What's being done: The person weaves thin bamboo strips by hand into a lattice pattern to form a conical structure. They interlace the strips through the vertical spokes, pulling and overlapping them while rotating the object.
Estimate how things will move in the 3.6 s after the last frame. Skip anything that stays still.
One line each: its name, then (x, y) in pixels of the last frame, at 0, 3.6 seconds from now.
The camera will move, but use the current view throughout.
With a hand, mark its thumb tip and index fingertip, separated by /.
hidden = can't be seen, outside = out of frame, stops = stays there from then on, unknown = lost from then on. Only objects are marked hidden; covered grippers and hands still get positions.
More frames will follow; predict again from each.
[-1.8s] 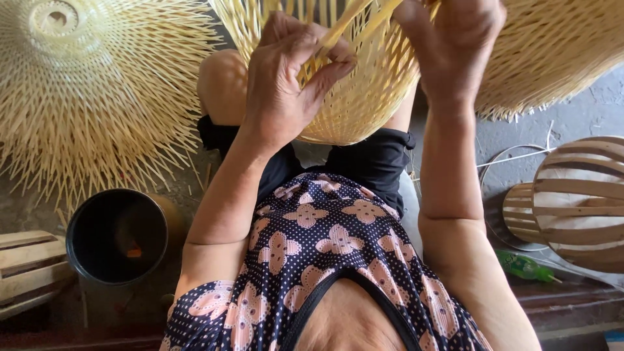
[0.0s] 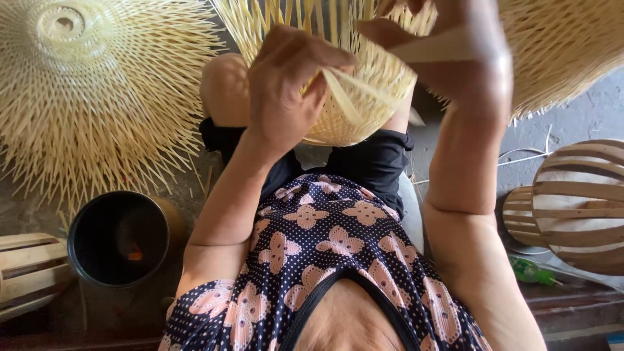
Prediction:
partly woven bamboo cone: (351, 70) (330, 69)
left hand: (349, 64)/(348, 64) (313, 28)/(280, 6)
right hand: (371, 26)/(385, 1) outside/(405, 16)

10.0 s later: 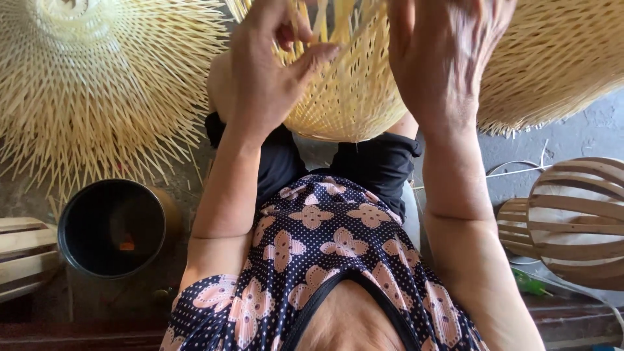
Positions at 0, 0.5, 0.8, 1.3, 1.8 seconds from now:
partly woven bamboo cone: (346, 66) (352, 63) (361, 60) (354, 63) (355, 63)
left hand: (339, 42)/(313, 33) (356, 61)/(338, 37) (359, 60)/(350, 59) (354, 55)/(339, 41) (351, 55)/(339, 43)

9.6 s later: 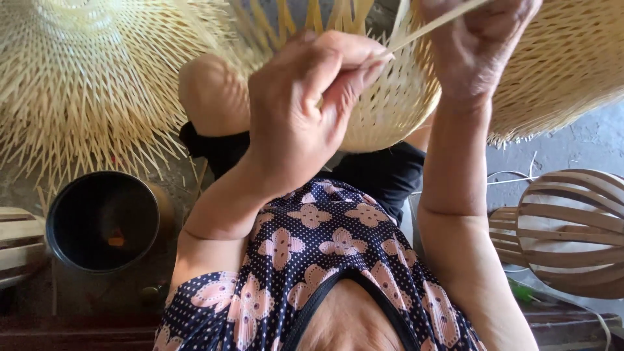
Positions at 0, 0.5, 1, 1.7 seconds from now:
partly woven bamboo cone: (375, 78) (360, 77) (364, 76) (358, 76)
left hand: (365, 61)/(361, 59) (359, 59)/(335, 18) (366, 71)/(356, 72) (365, 71)/(352, 64)
right hand: (433, 2)/outside (398, 4)/outside unknown

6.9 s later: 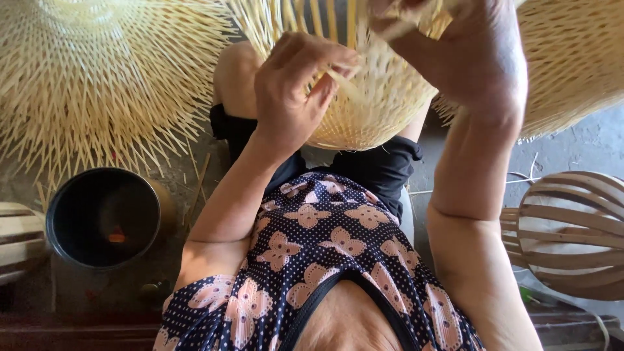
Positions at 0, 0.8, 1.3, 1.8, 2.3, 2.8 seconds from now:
partly woven bamboo cone: (359, 74) (356, 74) (376, 72) (378, 71) (372, 73) (370, 70)
left hand: (357, 57)/(358, 53) (354, 59)/(344, 53) (385, 51)/(392, 36) (377, 68)/(381, 54) (382, 60)/(365, 52) (378, 60)/(384, 44)
right hand: (380, 24)/(392, 6) (393, 2)/outside outside (404, 16)/outside (419, 26)/(453, 39) outside/(460, 19)

